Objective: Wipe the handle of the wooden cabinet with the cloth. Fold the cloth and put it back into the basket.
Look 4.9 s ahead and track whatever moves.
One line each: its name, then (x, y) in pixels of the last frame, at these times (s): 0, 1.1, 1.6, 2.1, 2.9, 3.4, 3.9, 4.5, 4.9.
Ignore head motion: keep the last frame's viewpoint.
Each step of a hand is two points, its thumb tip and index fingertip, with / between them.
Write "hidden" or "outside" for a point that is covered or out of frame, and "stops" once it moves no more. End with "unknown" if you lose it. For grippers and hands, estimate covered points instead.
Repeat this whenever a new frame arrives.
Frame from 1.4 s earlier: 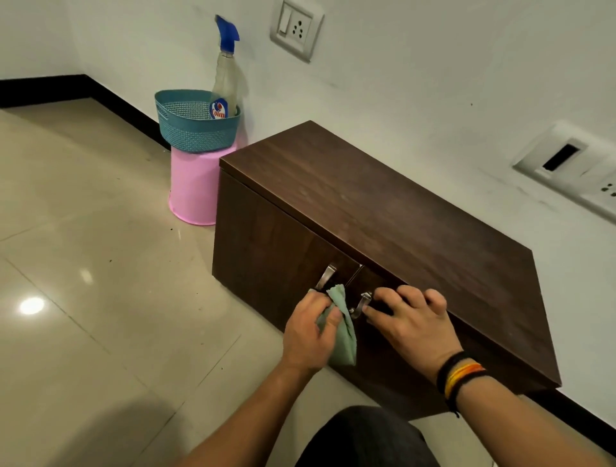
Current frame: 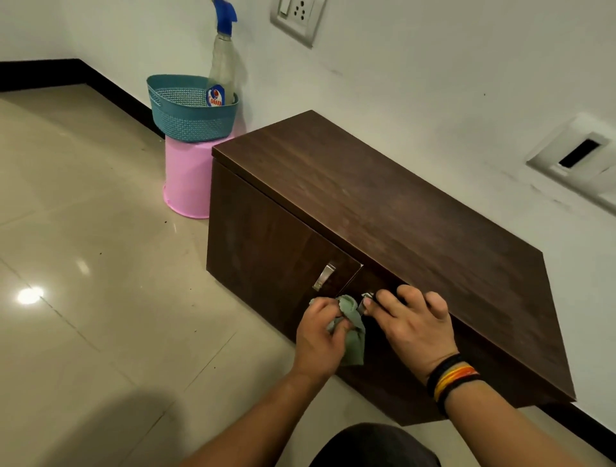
green cloth: (350, 329) (358, 325) (357, 326) (337, 326) (401, 244) (600, 198) outside (544, 152) (500, 188)
left hand: (349, 320)/(348, 317) (355, 309)/(351, 307) (357, 315)/(352, 311) (341, 323)/(336, 316) (419, 217)/(417, 199) (573, 158)/(589, 70) outside/(520, 9) (528, 80)/(512, 131) (519, 129)/(520, 113)
right hand: (383, 300)/(376, 299) (386, 296)/(378, 295) (386, 301)/(380, 302) (390, 318)/(373, 302) (409, 239)/(403, 240) outside outside (598, 147)/(544, 142) (582, 156)/(550, 140)

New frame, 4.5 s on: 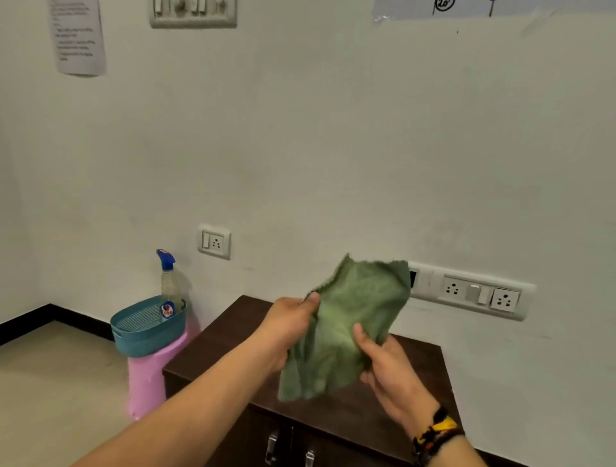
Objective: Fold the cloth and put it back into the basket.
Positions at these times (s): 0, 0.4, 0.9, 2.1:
green cloth: (342, 325) (332, 351) (341, 256) (206, 298)
left hand: (318, 294)/(326, 315) (326, 316)/(327, 304) (304, 241)/(314, 229) (204, 276)/(205, 270)
right hand: (354, 324)/(345, 316) (358, 324)/(348, 313) (370, 237)/(369, 212) (220, 274)/(227, 273)

